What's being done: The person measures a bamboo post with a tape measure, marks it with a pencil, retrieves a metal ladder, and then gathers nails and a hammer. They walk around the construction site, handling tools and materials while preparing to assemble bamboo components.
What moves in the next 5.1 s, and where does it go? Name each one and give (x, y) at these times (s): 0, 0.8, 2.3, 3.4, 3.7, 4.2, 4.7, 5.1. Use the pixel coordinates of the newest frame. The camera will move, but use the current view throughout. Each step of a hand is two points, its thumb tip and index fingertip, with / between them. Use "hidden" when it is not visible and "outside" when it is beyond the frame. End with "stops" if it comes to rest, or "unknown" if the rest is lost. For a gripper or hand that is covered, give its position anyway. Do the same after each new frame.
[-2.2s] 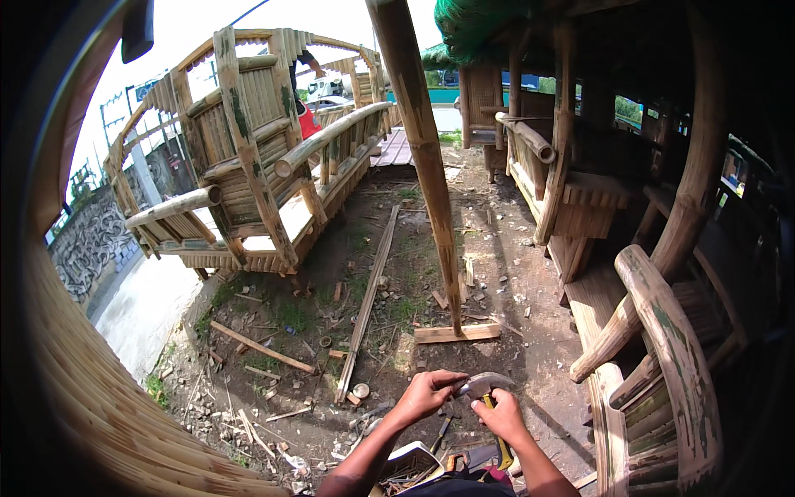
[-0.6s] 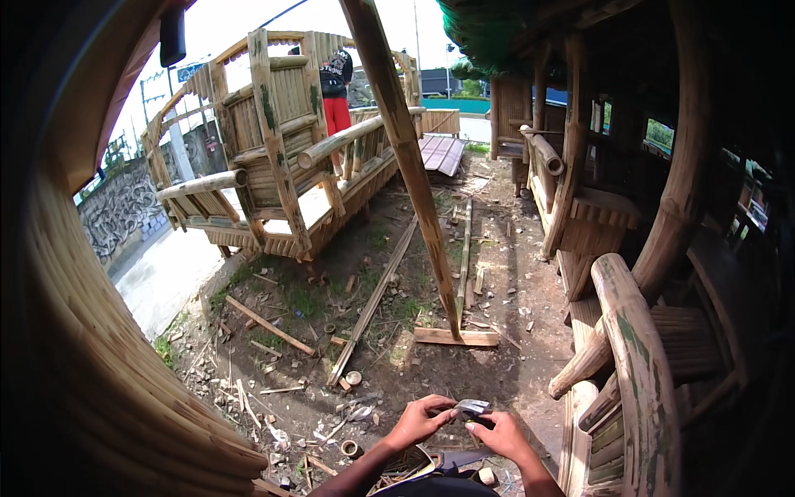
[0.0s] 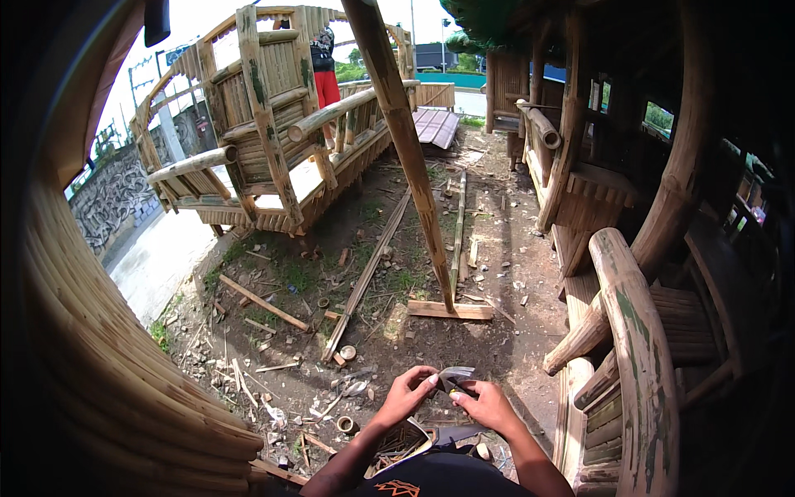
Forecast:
claw hammer with yellow and black handle: (458, 383) (435, 406) (439, 420) (404, 434) (394, 437) stops
left hand: (434, 379)/(438, 374) (386, 392)/(391, 390) unknown
right hand: (454, 397)/(457, 390) (437, 417)/(440, 409) (442, 429)/(444, 422) (368, 424)/(367, 417) (429, 460)/(430, 459) (455, 494)/(454, 489) (451, 474)/(449, 471) (442, 433)/(442, 430)

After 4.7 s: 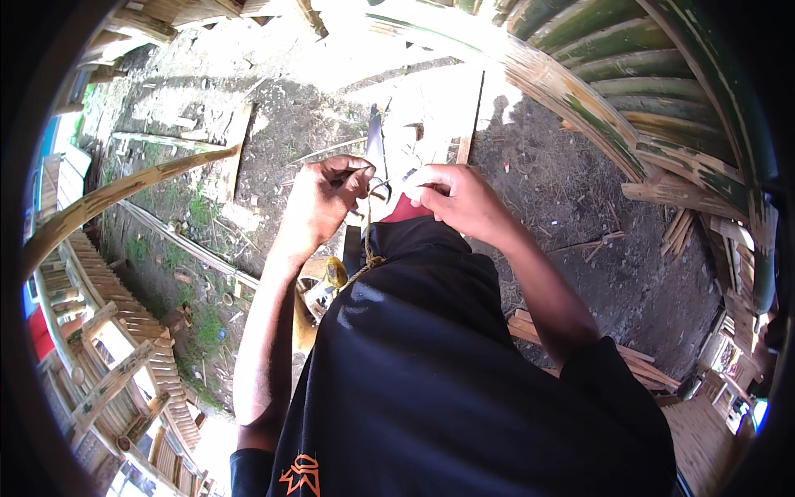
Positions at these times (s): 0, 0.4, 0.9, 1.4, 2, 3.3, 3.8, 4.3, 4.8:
claw hammer with yellow and black handle: (330, 278) (330, 278) (309, 274) (329, 251) (299, 250) (325, 214) hidden hidden hidden
left hand: (371, 172)/(371, 174) (296, 199)/(303, 200) (313, 283)/(314, 279) (402, 300)/(397, 295) (358, 258)/(356, 263) (353, 239)/(345, 238) (292, 192)/(292, 192) (197, 165)/(201, 164) (167, 132)/(167, 124)
right hand: (417, 193)/(412, 194) (345, 195)/(343, 193) (354, 231)/(347, 217) (356, 193)/(343, 187) (295, 204)/(281, 196) (332, 168)/(315, 178) (210, 144)/(215, 141) (123, 117)/(128, 117) (116, 105)/(120, 109)

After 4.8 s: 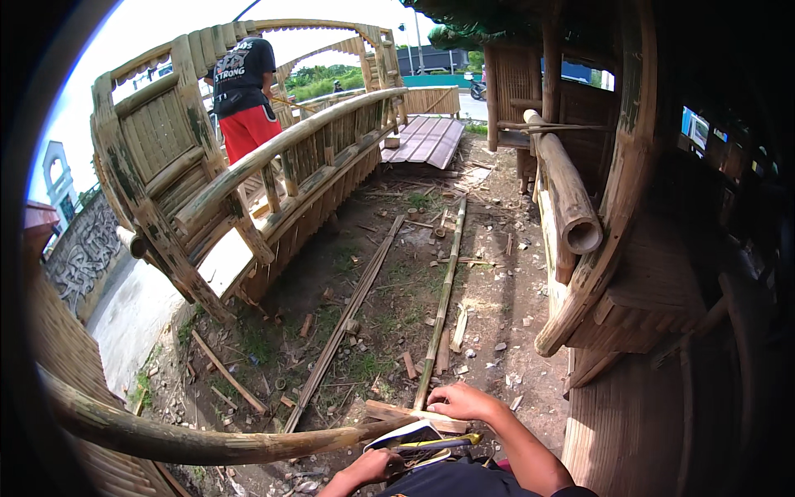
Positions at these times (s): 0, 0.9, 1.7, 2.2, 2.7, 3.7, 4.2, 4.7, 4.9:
long rusty nail: hidden hidden (547, 348) (546, 346) (520, 391) (452, 476) outside hidden hidden
left hand: (390, 471)/(403, 460) (496, 429)/(489, 424) (531, 360)/(531, 356) (531, 355)/(532, 353) (471, 421)/(476, 417) (455, 481)/(450, 474) outside outside outside
right hand: (432, 408)/(430, 403) (533, 373)/(525, 371) (561, 337)/(558, 337) (564, 332)/(561, 348) (535, 398)/(538, 403) (455, 477)/(450, 477) outside outside outside

